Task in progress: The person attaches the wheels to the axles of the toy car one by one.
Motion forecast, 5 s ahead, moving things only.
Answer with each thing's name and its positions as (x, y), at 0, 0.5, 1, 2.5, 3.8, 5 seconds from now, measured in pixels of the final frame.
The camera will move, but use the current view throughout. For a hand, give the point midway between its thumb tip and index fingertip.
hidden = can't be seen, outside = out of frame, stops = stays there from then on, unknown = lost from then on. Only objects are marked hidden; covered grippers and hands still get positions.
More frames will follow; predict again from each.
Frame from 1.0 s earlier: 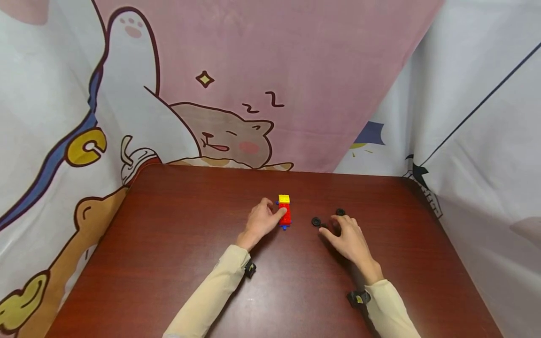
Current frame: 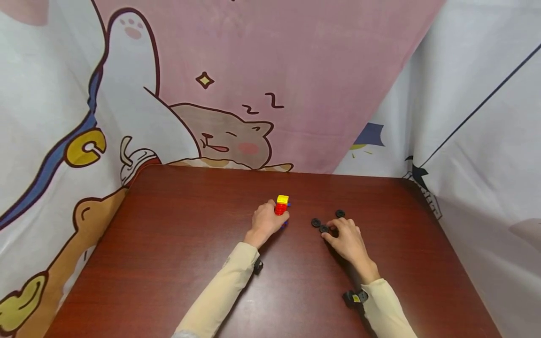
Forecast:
black toy wheel: (324, 229) (326, 217) (318, 214) (288, 211) (282, 214) (280, 217)
left hand: (287, 212) (282, 207) (281, 204) (279, 203) (283, 209) (283, 211)
right hand: (331, 231) (332, 220) (324, 216) (293, 214) (286, 216) (287, 212)

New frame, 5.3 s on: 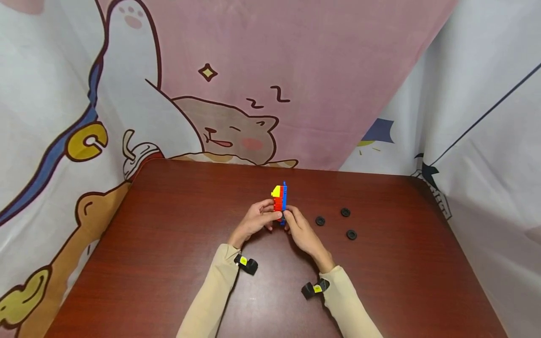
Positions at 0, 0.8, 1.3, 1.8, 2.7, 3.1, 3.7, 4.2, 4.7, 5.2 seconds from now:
black toy wheel: (351, 235) (351, 235) (351, 235) (351, 234) (352, 233) (351, 232) (337, 219) (319, 204) (298, 195) (287, 190)
right hand: (290, 210) (290, 210) (305, 209) (339, 218) (357, 230) (357, 231) (342, 218) (324, 204) (302, 195) (289, 190)

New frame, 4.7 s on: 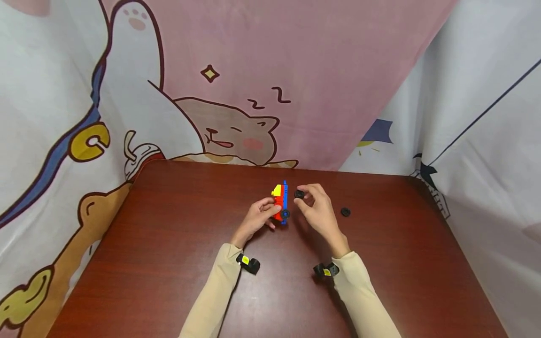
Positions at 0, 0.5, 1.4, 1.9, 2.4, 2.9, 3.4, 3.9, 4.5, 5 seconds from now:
red, yellow and blue toy car: (281, 202) (281, 202) (282, 210) (282, 211) (282, 211) (283, 211) (285, 211) (292, 207) (283, 197) (286, 196)
black toy wheel: (299, 194) (288, 190) (289, 196) (288, 198) hidden hidden hidden (298, 196) (290, 185) (298, 189)
left hand: (287, 206) (286, 205) (285, 205) (287, 199) (288, 197) (288, 198) (291, 197) (299, 203) (291, 202) (292, 202)
right hand: (302, 194) (290, 189) (294, 192) (291, 192) (293, 193) (293, 196) (295, 195) (305, 193) (306, 194) (296, 200)

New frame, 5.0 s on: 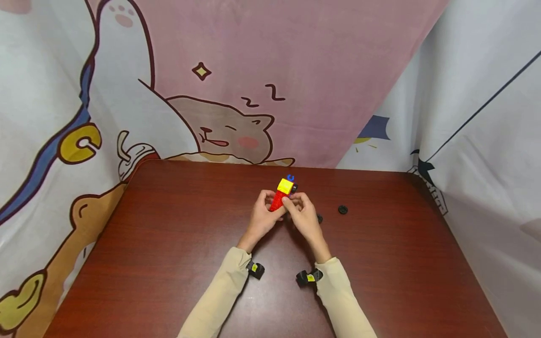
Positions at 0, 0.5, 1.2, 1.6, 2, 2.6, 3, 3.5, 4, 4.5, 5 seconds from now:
black toy wheel: (294, 188) (299, 188) hidden hidden hidden (274, 188) stops
black toy wheel: (319, 219) (319, 219) (319, 219) (319, 219) (319, 219) (319, 219) (319, 219) (319, 219) (319, 218) (322, 212) (303, 210)
right hand: (292, 199) (297, 198) (296, 198) (295, 200) (298, 200) (299, 198) (327, 198) (327, 212) (323, 218) (328, 212) (309, 210)

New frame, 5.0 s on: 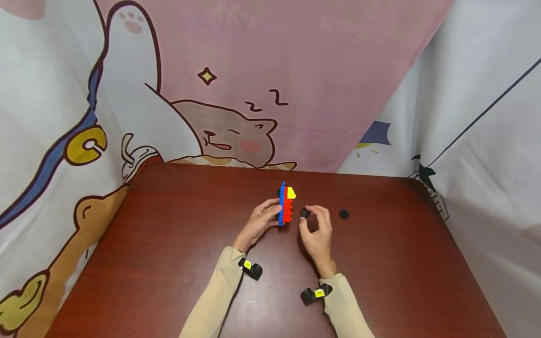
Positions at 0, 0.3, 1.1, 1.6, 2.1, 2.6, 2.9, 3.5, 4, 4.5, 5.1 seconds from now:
black toy wheel: (305, 213) (290, 214) (280, 215) stops
right hand: (311, 214) (295, 215) (286, 216) (288, 214) (293, 208) (293, 209) (293, 209) (291, 210) (312, 209) (349, 211) (350, 213)

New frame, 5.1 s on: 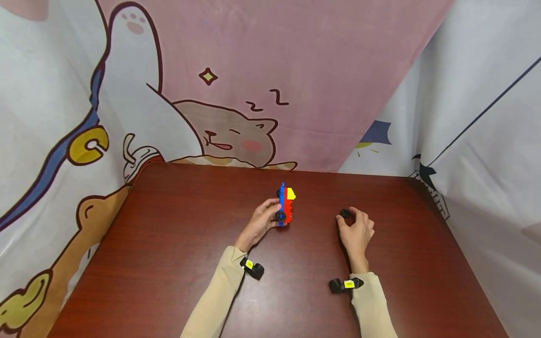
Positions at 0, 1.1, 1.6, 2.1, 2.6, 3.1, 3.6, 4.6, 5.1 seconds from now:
black toy wheel: (345, 213) (345, 208) (336, 206) (331, 205) (323, 203) (314, 203) (310, 201) (296, 197) (288, 195)
right hand: (351, 213) (351, 208) (341, 206) (336, 206) (328, 205) (319, 204) (316, 202) (301, 198) (294, 196)

